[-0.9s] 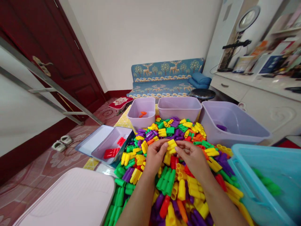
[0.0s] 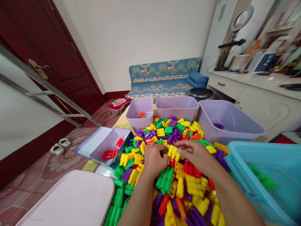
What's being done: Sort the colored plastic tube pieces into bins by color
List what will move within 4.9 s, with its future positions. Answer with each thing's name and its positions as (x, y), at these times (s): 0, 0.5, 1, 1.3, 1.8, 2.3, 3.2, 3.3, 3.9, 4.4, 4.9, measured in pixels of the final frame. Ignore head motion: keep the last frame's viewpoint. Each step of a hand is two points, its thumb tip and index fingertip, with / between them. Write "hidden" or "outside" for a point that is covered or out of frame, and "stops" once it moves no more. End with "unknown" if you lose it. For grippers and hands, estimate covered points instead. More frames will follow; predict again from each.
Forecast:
yellow tube piece: (174, 153) (173, 106) (177, 107) stops
purple tube piece: hidden (177, 144) (177, 144) (175, 148) (172, 147) (173, 146) (221, 127) hidden hidden hidden hidden
yellow tube piece: hidden hidden hidden hidden hidden hidden (188, 154) (188, 154) (179, 148) (173, 147) (176, 153)
left hand: (164, 155)/(169, 152) (165, 153)/(170, 151) (167, 152)/(170, 152) (167, 151)/(170, 144) (173, 150)/(174, 152) (171, 149)/(175, 148) (169, 146)/(172, 145) (169, 146)/(172, 145) (173, 149)/(174, 142) (170, 147)/(173, 144) (163, 144)/(166, 142)
right hand: (178, 150)/(175, 146) (180, 135)/(179, 132) (178, 147)/(176, 137) (177, 149)/(174, 145) (174, 149)/(172, 147) (173, 150)/(172, 145) (198, 132)/(195, 129) (188, 143)/(187, 142) (182, 151)/(174, 141) (174, 149)/(170, 143) (178, 153)/(173, 149)

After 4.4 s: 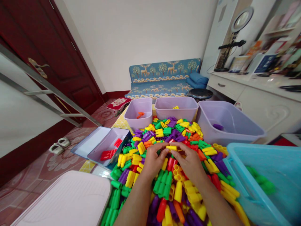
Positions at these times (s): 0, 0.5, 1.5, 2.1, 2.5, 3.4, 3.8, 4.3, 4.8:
yellow tube piece: (172, 148) (174, 155) hidden hidden hidden hidden hidden hidden hidden
red tube piece: (173, 145) (173, 145) (175, 143) (171, 144) (170, 145) (116, 144) (114, 148) stops
left hand: (169, 148)/(171, 145) (161, 144)/(164, 143) (165, 147)/(167, 143) (170, 150)/(172, 142) (169, 149)/(169, 143) (112, 141)/(122, 135) (163, 151)/(166, 138) (163, 148)/(168, 145) (165, 157)/(169, 145)
right hand: (172, 150)/(168, 144) (176, 154)/(172, 150) (176, 144)/(174, 140) (173, 146)/(175, 143) (177, 143)/(175, 142) (176, 144)/(175, 146) (176, 144)/(174, 145) (175, 145)/(174, 145) (175, 148)/(173, 141)

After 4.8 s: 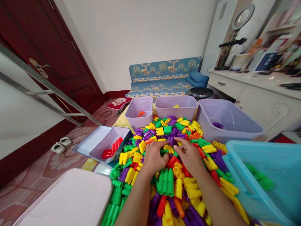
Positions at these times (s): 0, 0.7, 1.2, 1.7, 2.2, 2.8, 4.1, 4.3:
yellow tube piece: (169, 149) (171, 147) (158, 134) (172, 144) (176, 128) hidden hidden hidden
red tube piece: hidden hidden hidden hidden (185, 144) (186, 143) (169, 144) (169, 144)
left hand: (165, 155)/(169, 143) (170, 149)/(172, 140) (157, 139)/(152, 132) (169, 146)/(169, 142) (161, 139)/(162, 138) (160, 141)/(164, 139) (167, 146)/(168, 141) (167, 144)/(168, 141)
right hand: (175, 146)/(174, 139) (174, 146)/(173, 136) (173, 146)/(171, 141) (170, 148)/(170, 138) (176, 133)/(176, 124) (181, 143)/(185, 133) (173, 147)/(170, 141) (171, 147)/(169, 141)

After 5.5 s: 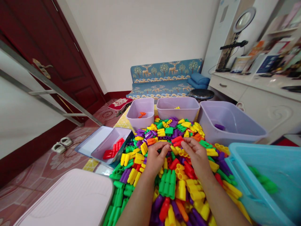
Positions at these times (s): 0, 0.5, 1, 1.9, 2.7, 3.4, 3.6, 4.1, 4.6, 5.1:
red tube piece: (177, 141) (167, 141) (137, 135) (112, 155) stops
yellow tube piece: hidden hidden hidden hidden hidden (180, 157) (176, 150) (174, 146) stops
left hand: (169, 145)/(172, 145) (167, 144)/(166, 139) (138, 137)/(141, 138) (160, 140)/(160, 136) (167, 153)/(175, 146) (169, 150)/(173, 146) (169, 151)/(174, 146) (171, 149)/(172, 139) (171, 149)/(172, 145) (170, 148)/(172, 143)
right hand: (182, 142)/(180, 141) (177, 144)/(175, 140) (178, 144)/(176, 142) (180, 143)/(178, 141) (175, 154)/(171, 149) (184, 161)/(172, 150) (176, 154)/(172, 146) (177, 150)/(175, 142) (174, 149)/(173, 144) (175, 149)/(174, 147)

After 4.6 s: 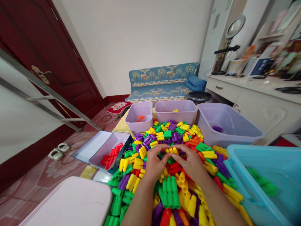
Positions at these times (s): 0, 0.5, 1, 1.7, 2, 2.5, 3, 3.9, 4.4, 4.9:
yellow tube piece: (172, 151) (172, 150) (171, 151) (173, 149) (176, 155) hidden hidden hidden hidden hidden
yellow tube piece: hidden hidden hidden hidden hidden (174, 152) (173, 151) (171, 150) (170, 148) (172, 150)
left hand: (170, 153)/(170, 149) (169, 152)/(171, 147) (168, 152)/(170, 147) (165, 148)/(167, 146) (164, 148)/(168, 146) (163, 148)/(167, 146) (167, 153)/(170, 148) (166, 151)/(171, 146) (169, 152)/(170, 146) (170, 152)/(171, 146)
right hand: (173, 153)/(172, 148) (173, 153)/(173, 150) (173, 152)/(173, 151) (176, 151)/(175, 146) (177, 151)/(175, 149) (181, 143)/(179, 140) (176, 157)/(169, 145) (173, 151)/(172, 149) (173, 151)/(172, 149) (173, 152)/(175, 154)

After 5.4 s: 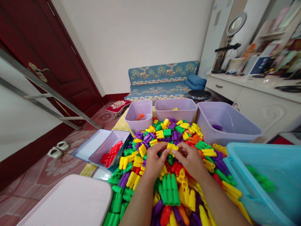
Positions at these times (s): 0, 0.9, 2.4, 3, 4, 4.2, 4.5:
right hand: (172, 151)/(176, 153) (172, 150)/(175, 152) (173, 150)/(172, 147) (176, 147)/(177, 147) (176, 149)/(178, 150) stops

